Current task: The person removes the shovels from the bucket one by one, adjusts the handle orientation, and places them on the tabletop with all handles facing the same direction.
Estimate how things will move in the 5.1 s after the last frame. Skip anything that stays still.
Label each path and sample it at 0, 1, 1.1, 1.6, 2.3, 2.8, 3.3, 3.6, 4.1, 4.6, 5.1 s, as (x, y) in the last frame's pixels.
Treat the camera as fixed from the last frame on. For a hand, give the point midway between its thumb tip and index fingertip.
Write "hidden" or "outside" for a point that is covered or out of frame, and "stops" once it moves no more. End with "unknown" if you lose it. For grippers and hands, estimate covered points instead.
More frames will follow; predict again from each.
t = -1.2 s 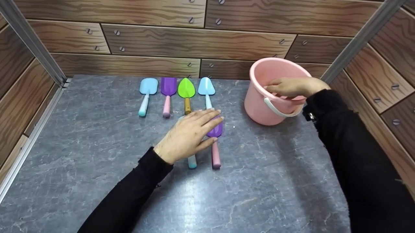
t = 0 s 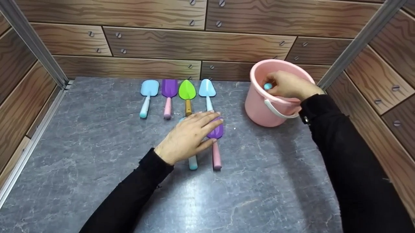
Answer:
light blue toy shovel with teal-tipped handle: (268, 86) (281, 83) (282, 81) (287, 74) (287, 59) (275, 58) (259, 62) (250, 66) (237, 76) (217, 92) (203, 107)
right hand: (270, 96) (289, 81) (291, 80) (298, 74) (300, 65) (290, 71) (278, 79) (268, 86) (254, 99) (238, 114) (225, 128)

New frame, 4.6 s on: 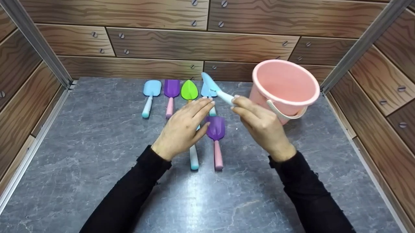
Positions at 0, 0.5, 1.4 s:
light blue toy shovel with teal-tipped handle: (219, 93) (205, 107) (184, 110)
left hand: (218, 117) (216, 119) (197, 119)
right hand: (240, 114) (227, 128) (236, 120)

